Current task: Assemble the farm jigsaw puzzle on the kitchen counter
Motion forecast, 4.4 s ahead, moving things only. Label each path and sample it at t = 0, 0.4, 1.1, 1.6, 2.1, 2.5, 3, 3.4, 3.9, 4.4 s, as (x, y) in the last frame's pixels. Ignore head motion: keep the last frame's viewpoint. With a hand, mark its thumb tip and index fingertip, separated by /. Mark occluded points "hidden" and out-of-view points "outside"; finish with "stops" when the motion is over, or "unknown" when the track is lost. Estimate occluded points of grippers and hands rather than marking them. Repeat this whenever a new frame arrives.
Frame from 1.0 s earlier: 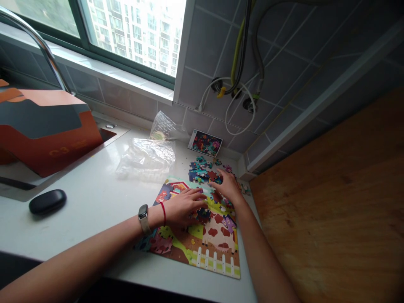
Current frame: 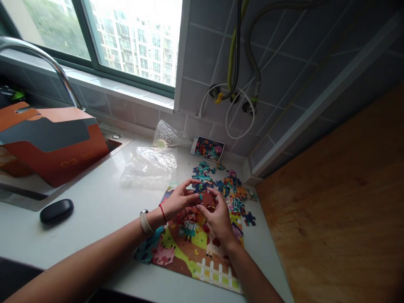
brown puzzle piece: (208, 200) (205, 204) (205, 204) (198, 210) (196, 213) (187, 228) (186, 225) stops
navy and teal puzzle piece: (198, 189) (201, 188) (200, 190) (201, 197) (199, 199) (189, 211) (186, 213) (187, 211) stops
left hand: (203, 196)/(200, 185) (203, 195)/(199, 188) (204, 199)/(199, 191) (201, 206)/(201, 194) (197, 208)/(198, 201) (182, 185)/(184, 185) (173, 253)/(188, 244) (170, 242)/(182, 234) (151, 226)/(153, 207) (208, 224)/(216, 198)
right hand: (198, 205)/(207, 189) (195, 208)/(205, 188) (200, 202)/(201, 193) (201, 204)/(205, 196) (198, 208)/(202, 198) (190, 218)/(194, 203) (190, 222)/(185, 224) (186, 236)/(181, 229) (198, 219)/(195, 226) (201, 244)/(174, 220)

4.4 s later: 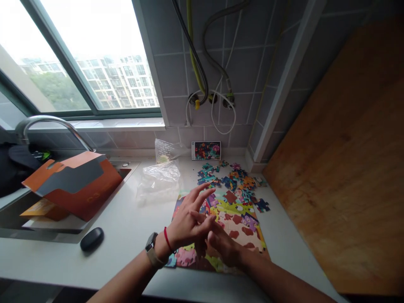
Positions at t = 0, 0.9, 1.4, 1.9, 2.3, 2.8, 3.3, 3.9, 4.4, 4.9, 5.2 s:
left hand: (213, 216)/(215, 191) (191, 204)/(198, 202) (189, 201)/(195, 201) (189, 200)/(195, 200) (188, 198)/(193, 196) (178, 205)/(180, 205) (176, 204)/(179, 204) (193, 215)/(206, 198) (195, 202)/(201, 195) (189, 193)/(192, 193) (187, 192)/(191, 192)
right hand: (207, 233)/(183, 220) (225, 164)/(226, 161) (230, 163)/(233, 162) (227, 166)/(230, 161) (200, 224)/(196, 212) (199, 229)/(193, 215) (207, 205)/(205, 204) (174, 276)/(170, 263) (191, 227)/(189, 228) (208, 178)/(209, 175) (200, 180)/(205, 174)

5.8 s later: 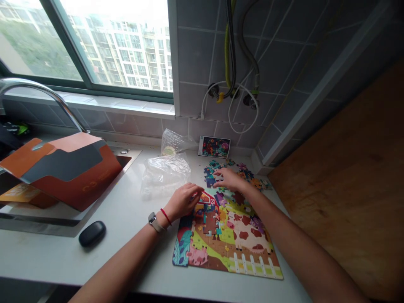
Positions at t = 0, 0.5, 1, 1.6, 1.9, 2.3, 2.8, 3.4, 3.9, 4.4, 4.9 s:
left hand: (201, 193)/(204, 193) (201, 193)/(206, 187) (193, 186)/(189, 169) (196, 186)/(200, 186) (202, 190)/(207, 190) (218, 185)/(222, 176) (215, 168)/(217, 161) (219, 166)/(219, 162) unknown
right hand: (215, 185)/(213, 174) (222, 180)/(218, 172) (223, 163)/(220, 160) (215, 181)/(214, 177) (238, 192)/(237, 197) (268, 188)/(263, 196) (267, 190)/(262, 199) (266, 190)/(263, 202) (261, 191)/(258, 202) (262, 190)/(260, 202) (260, 191)/(257, 201)

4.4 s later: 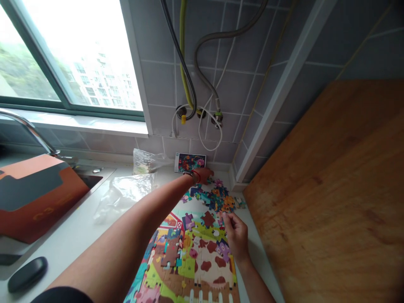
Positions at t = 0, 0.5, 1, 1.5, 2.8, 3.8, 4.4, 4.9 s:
dark blue corner puzzle piece: hidden hidden hidden hidden (175, 250) outside outside (212, 223)
left hand: (212, 181)/(212, 176) (205, 179)/(209, 169) (200, 184)/(202, 178) (206, 176)/(204, 172) (169, 257)/(177, 243) outside outside (209, 226)/(211, 217)
right hand: (224, 213)/(224, 225) (224, 214)/(222, 224) (221, 212)/(220, 221) (225, 211)/(226, 223) (227, 212)/(227, 218) (226, 228)/(222, 216) (197, 248)/(191, 232) (217, 269)/(209, 259)

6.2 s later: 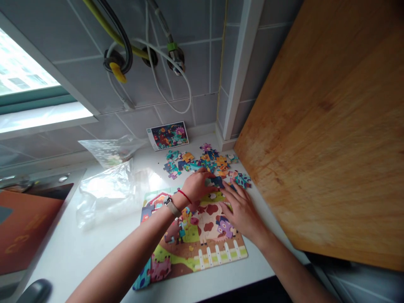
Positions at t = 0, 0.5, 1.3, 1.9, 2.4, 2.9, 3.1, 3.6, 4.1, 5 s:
blue and turquoise puzzle piece: hidden hidden hidden hidden hidden hidden (175, 165) (201, 187) (250, 235) (248, 233)
left hand: (216, 189)/(215, 178) (216, 188)/(215, 178) (208, 181)/(209, 178) (125, 266)/(130, 257) (115, 267)/(123, 256) (116, 263)/(126, 255) (111, 266)/(122, 259) (105, 271)/(118, 261) (117, 272)/(126, 259) (129, 267)/(136, 253)
right hand: (222, 202)/(216, 189) (224, 202)/(219, 194) (238, 192)/(233, 193) (230, 194)/(227, 196) (195, 179)/(193, 176) (163, 166)/(168, 161) (162, 165)/(168, 160) (192, 201)/(196, 188) (247, 252)/(247, 239) (172, 270)/(167, 248)

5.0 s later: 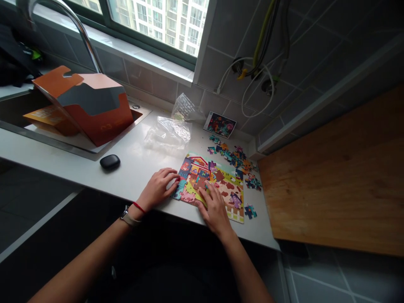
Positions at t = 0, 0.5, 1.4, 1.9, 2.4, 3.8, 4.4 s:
purple and pink puzzle piece: hidden hidden hidden (239, 150) (244, 147) (224, 179) (224, 181)
purple patterned puzzle piece: (235, 200) (235, 200) (235, 200) (235, 200) (235, 200) (237, 199) (234, 170)
left hand: (178, 181)/(180, 178) (183, 183)/(182, 173) (186, 185)/(187, 166) (184, 183)/(185, 164) (181, 180)/(183, 164) (222, 174)/(221, 175) (221, 176)/(223, 175)
right hand: (199, 200)/(199, 187) (218, 180)/(217, 176) (226, 156)/(231, 149) (237, 143)/(239, 142) (246, 141)/(245, 142) (235, 204)/(237, 198) (235, 169)/(237, 166)

